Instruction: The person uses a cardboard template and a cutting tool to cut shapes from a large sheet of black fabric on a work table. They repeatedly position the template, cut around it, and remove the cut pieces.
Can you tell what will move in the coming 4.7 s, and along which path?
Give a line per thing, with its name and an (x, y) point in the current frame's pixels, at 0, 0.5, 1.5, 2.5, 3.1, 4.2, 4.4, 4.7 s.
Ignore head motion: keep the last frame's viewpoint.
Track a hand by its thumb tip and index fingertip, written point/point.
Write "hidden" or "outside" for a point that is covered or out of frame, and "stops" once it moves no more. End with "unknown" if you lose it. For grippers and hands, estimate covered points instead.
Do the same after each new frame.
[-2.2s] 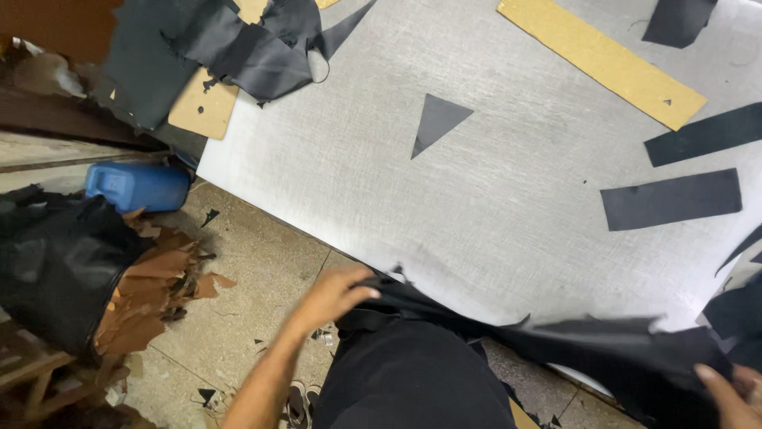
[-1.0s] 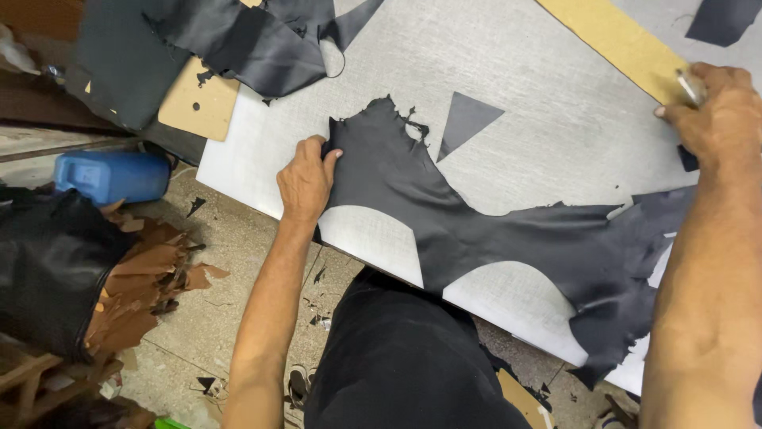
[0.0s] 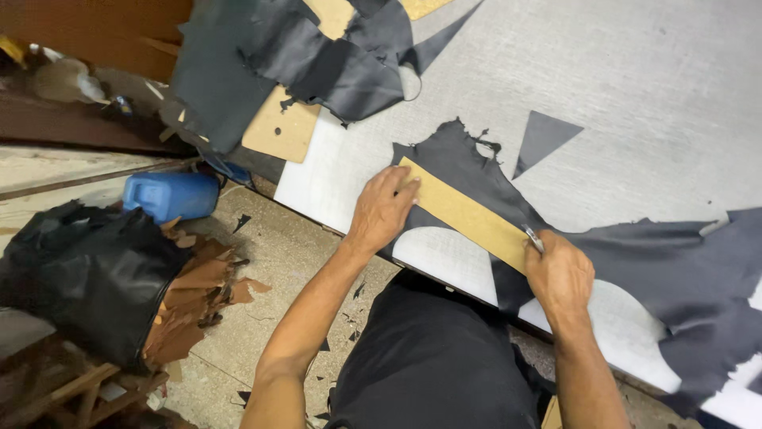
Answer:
long yellow cardboard template: (470, 217) (489, 214) (488, 204) (437, 205) (441, 209) (477, 225) (474, 226) (446, 218)
metal cutting knife: (535, 241) (516, 302) (529, 299) (431, 120) (418, 155) (571, 275) (561, 292) (522, 299)
left hand: (414, 200)/(416, 178) (438, 204)/(418, 169) (446, 206)/(418, 169) (466, 220)/(429, 175) (467, 227)/(423, 174) (518, 285)/(548, 262) (521, 282)/(551, 255) (465, 238)/(479, 236)
right hand: (530, 242)/(537, 242) (524, 306)/(524, 277) (521, 304)/(532, 280) (411, 166)/(393, 161) (437, 161)/(424, 146) (576, 292)/(578, 273) (552, 299)/(562, 286) (523, 312)/(527, 297)

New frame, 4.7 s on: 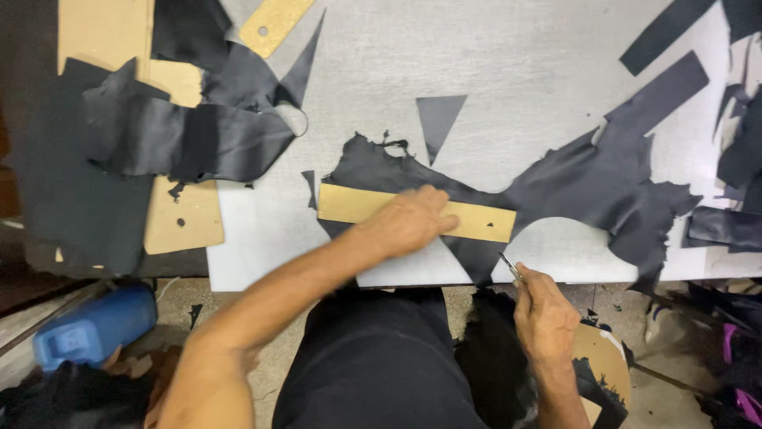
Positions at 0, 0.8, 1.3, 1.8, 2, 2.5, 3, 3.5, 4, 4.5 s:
large irregular black leather sheet: (526, 200) (526, 200) (526, 200) (526, 200) (526, 200) (526, 200) (526, 200) (526, 200) (526, 200) (550, 221)
long yellow cardboard template: (417, 214) (451, 212) (444, 213) (345, 89) stops
metal cutting knife: (512, 268) (374, 213) (540, 271) (514, 226) (494, 225) (711, 321) outside outside outside outside
long black leather strip: hidden hidden hidden (435, 212) (431, 220) (613, 276) (709, 281) (733, 280) outside outside
left hand: (441, 226)/(453, 219) (380, 193)/(415, 194) (366, 208)/(401, 185) (381, 193)/(392, 171) (442, 237)/(459, 212) (553, 261)/(547, 253) (643, 254)/(647, 248) (662, 242)/(668, 243) (689, 250)/(691, 247) (633, 299)/(617, 292)
right hand: (517, 279)/(517, 264) (400, 231)/(385, 211) (535, 272)/(547, 261) (502, 231)/(525, 230) (487, 234)/(500, 234) (699, 303)/(709, 302) outside outside outside outside

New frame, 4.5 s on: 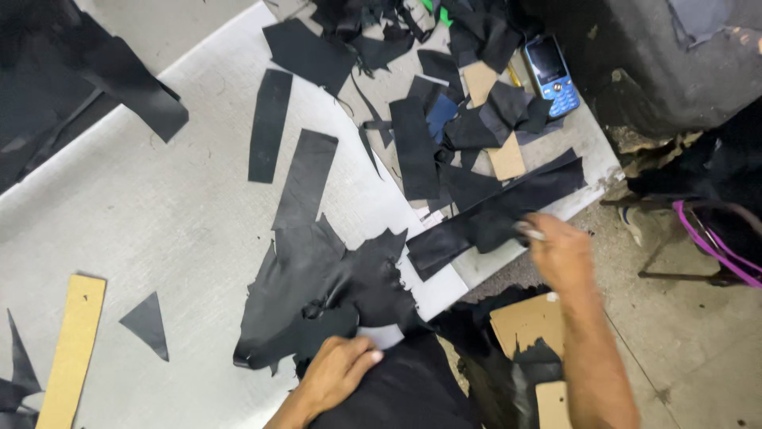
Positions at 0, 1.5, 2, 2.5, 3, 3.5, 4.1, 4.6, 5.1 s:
large irregular black leather sheet: (321, 298) (290, 295) (290, 295) (290, 295) (290, 295) (290, 295) (312, 276) (317, 267) (348, 247)
long yellow cardboard template: (71, 355) (71, 355) (71, 355) (71, 355) (40, 333) (559, 314) hidden hidden hidden
metal cutting knife: (531, 232) (535, 212) (283, 102) (98, 50) (292, 323) (391, 324) (481, 325) (455, 299) (425, 269)
long black leather strip: (498, 217) (470, 222) (241, 184) (16, 93) stops
stack of black leather strips: (500, 206) (468, 216) (232, 190) (22, 98) stops
left hand: (383, 347)/(379, 341) (435, 259)/(421, 197) (150, 285)/(153, 262) outside (40, 366)/(21, 361) (460, 400)/(462, 359) (283, 377)/(263, 371) (140, 348)/(121, 341) (62, 397)/(15, 391)
right hand: (513, 234)/(514, 223) (525, 218)/(533, 205) (248, 122)/(259, 108) (92, 85)/(93, 56) (273, 327)/(274, 318) (490, 395)/(491, 394) (469, 328)/(468, 323) unknown

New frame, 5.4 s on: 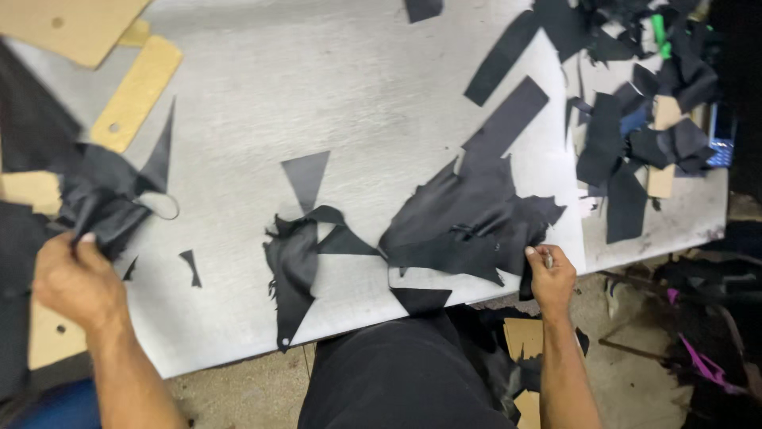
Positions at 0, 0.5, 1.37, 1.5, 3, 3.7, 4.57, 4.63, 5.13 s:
large irregular black leather sheet: (452, 232) (458, 215) (447, 211) (455, 241) hidden hidden hidden hidden hidden
metal cutting knife: (548, 257) (551, 269) (529, 257) (535, 272) (628, 269) (706, 274) (680, 247) (695, 238) (699, 226)
wrinkled black leather offcut: (101, 209) (439, 240) (386, 239) (394, 221) hidden hidden hidden hidden hidden
wide rectangular black leather piece: (625, 205) (625, 205) (625, 205) (625, 205) (637, 222) (659, 225) (659, 211) (669, 202) (714, 82)
left hand: (92, 246)/(86, 239) (414, 283)/(413, 245) (482, 262)/(434, 231) (508, 253)/(456, 224) (678, 178)/(693, 136) (596, 192)/(593, 185) (616, 187)/(611, 183) (618, 187)/(609, 183) (675, 95)/(676, 42)
right hand: (531, 250)/(538, 251) (536, 257)/(536, 260) (537, 266)/(541, 264) (535, 273)/(536, 273) (625, 260)/(632, 253) (685, 259)/(673, 258) (665, 235)/(667, 242) (674, 228)/(676, 233) (706, 152)/(714, 151)

